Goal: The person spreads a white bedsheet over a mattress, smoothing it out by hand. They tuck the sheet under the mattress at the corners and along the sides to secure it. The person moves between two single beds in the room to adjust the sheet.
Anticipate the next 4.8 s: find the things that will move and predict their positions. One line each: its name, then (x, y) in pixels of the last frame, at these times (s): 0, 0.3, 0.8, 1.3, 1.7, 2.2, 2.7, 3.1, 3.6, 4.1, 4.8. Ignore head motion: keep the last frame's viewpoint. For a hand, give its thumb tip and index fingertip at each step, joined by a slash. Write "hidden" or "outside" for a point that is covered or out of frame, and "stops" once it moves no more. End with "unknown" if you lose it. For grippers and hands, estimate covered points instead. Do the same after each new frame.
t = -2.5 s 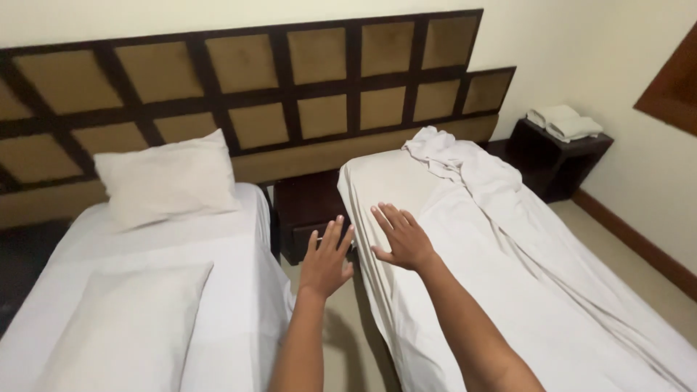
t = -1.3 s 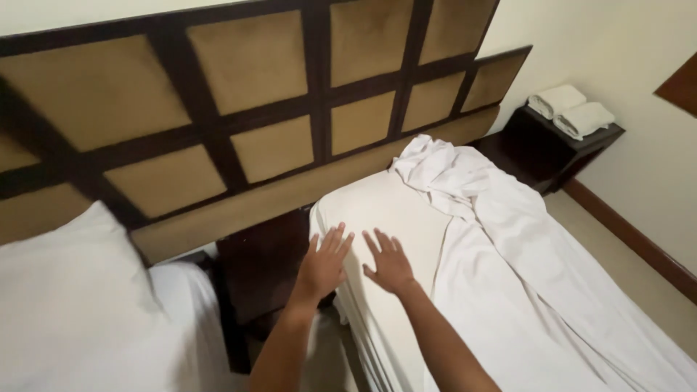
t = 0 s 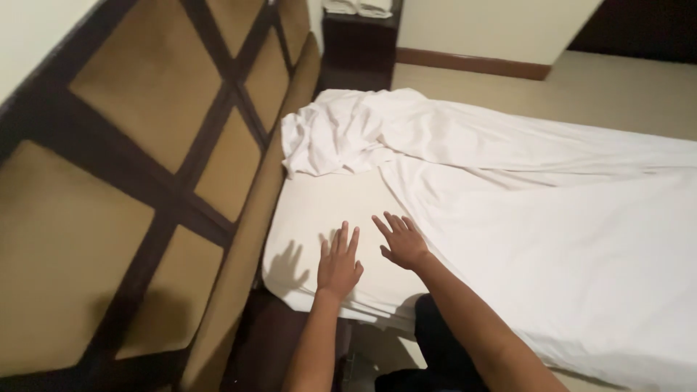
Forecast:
white bedsheet: (534, 207) (534, 207) (534, 207) (534, 207) (534, 207) (427, 166) (462, 159) (467, 174) (472, 191) (473, 197) (446, 193)
left hand: (357, 263)/(355, 228) (332, 248)/(328, 216) (339, 204)/(333, 179) (354, 171)/(355, 154) (360, 177)/(354, 164) (349, 167)/(349, 163) (341, 182)/(341, 178) (362, 234)/(368, 223) (402, 309)/(404, 299) (376, 264)/(376, 247) (359, 283)/(360, 276)
right hand: (382, 249)/(375, 216) (349, 238)/(338, 208) (372, 193)/(372, 171) (377, 197)/(381, 179) (379, 197)/(382, 181) (376, 197)/(377, 184) (404, 198)/(397, 193) (406, 273)/(396, 262) (411, 321)/(421, 295) (415, 295)/(408, 274) (374, 292)/(363, 273)

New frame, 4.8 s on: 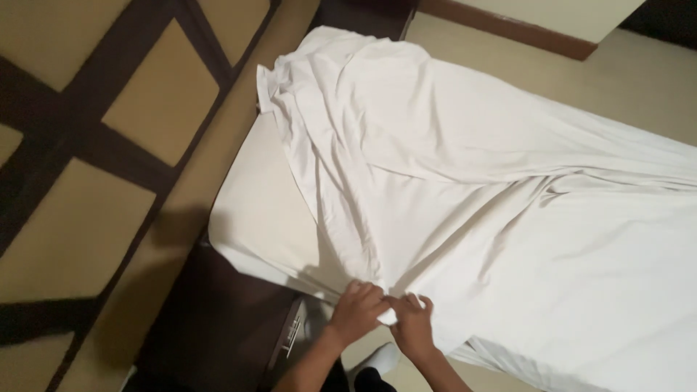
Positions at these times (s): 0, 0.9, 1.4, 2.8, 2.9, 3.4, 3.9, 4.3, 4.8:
white bedsheet: (501, 207) (492, 202) (451, 199) (428, 186) (425, 200) (418, 208) (488, 211) stops
left hand: (382, 317)/(385, 308) (295, 301)/(295, 300) (275, 277)/(275, 274) (242, 258)/(240, 246) (232, 232)/(226, 220) (199, 254)/(195, 253) (229, 293)/(216, 279) (379, 320)/(387, 294) outside
right hand: (397, 323)/(385, 299) (334, 291)/(344, 267) (319, 218)/(321, 212) (292, 270)/(291, 256) (285, 261)/(282, 245) (279, 256)/(269, 236) (307, 286)/(305, 258) (405, 326)/(417, 296) outside

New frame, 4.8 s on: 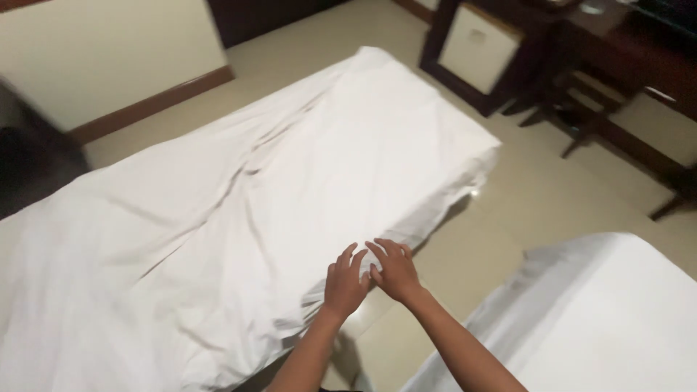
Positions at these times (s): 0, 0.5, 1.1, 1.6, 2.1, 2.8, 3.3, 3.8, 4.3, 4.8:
left hand: (368, 277)/(365, 252) (431, 209)/(434, 187) (487, 125)/(491, 107) (508, 86)/(511, 67) (503, 90)/(494, 73) (433, 140)/(421, 133) (427, 98)/(416, 91) (436, 126)/(426, 123) (428, 123)/(418, 119) (430, 123)/(419, 118)
right hand: (372, 268)/(368, 244) (434, 207)/(434, 185) (487, 128)/(492, 112) (511, 90)/(511, 72) (506, 79)/(496, 64) (452, 134)/(442, 124) (447, 75)/(442, 64) (447, 106)/(441, 97) (440, 111)/(436, 104) (441, 109)/(437, 102)

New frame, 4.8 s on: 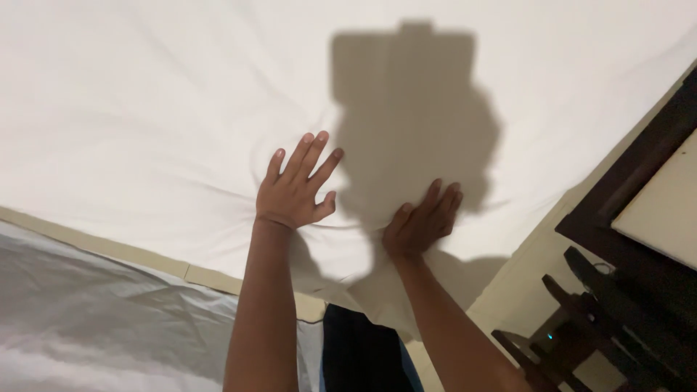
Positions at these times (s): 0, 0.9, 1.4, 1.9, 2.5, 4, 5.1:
white bedsheet: (272, 109) (272, 109) (272, 109) (343, 151) (344, 168) outside outside
left hand: (331, 187)/(337, 149) (335, 186)/(330, 141) (350, 314)/(337, 299) (368, 357)/(366, 363) outside outside unknown
right hand: (408, 204)/(440, 183) (414, 204)/(442, 184) (390, 291)/(386, 276) (424, 315)/(422, 314) outside outside unknown

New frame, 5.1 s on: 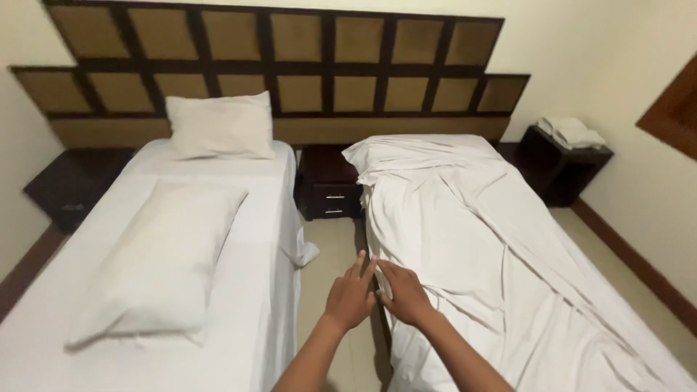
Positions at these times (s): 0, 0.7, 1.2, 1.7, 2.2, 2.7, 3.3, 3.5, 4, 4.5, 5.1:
white bedsheet: (490, 261) (490, 261) (490, 261) (490, 261) (490, 261) (429, 180) (427, 194) (425, 189) (428, 214) (432, 242) (446, 264)
left hand: (372, 293)/(373, 254) (332, 192)/(334, 166) (360, 155)/(367, 139) (368, 155)/(374, 141) (359, 158)/(366, 149) (374, 179)/(379, 173) (342, 195)/(348, 197) (359, 186)/(367, 184) (384, 217)/(394, 217) (386, 232)/(390, 233) (400, 270)/(406, 269)
right hand: (381, 290)/(379, 256) (338, 200)/(339, 175) (366, 151)/(368, 131) (373, 149)/(379, 134) (372, 156)/(380, 149) (380, 184)/(387, 180) (349, 213)/(351, 214) (368, 203)/(372, 202) (397, 234)/(408, 230) (412, 261)/(414, 257) (416, 295)/(422, 294)

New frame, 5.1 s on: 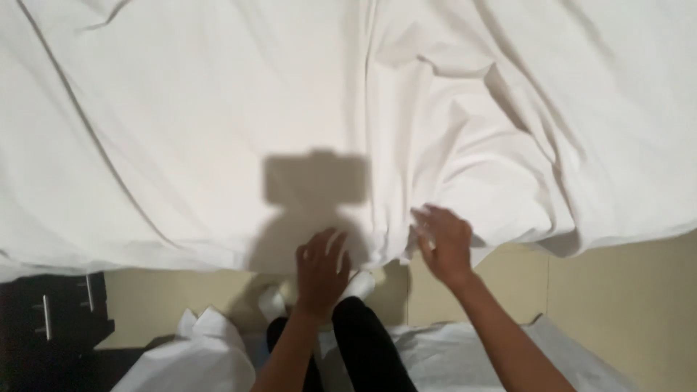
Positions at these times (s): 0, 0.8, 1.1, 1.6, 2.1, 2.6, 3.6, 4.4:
white bedsheet: (338, 109) (352, 63) (352, 63) (352, 63) (554, 180) (523, 257) outside hidden
left hand: (345, 254)/(342, 235) (406, 275)/(395, 227) (399, 275)/(386, 222) (404, 281)/(392, 242) (496, 315)/(497, 305) outside/(554, 385) outside unknown
right hand: (418, 232)/(416, 212) (501, 261)/(538, 220) (492, 260)/(529, 219) (493, 281)/(528, 225) (573, 310)/(562, 291) (622, 378)/(609, 372) outside outside

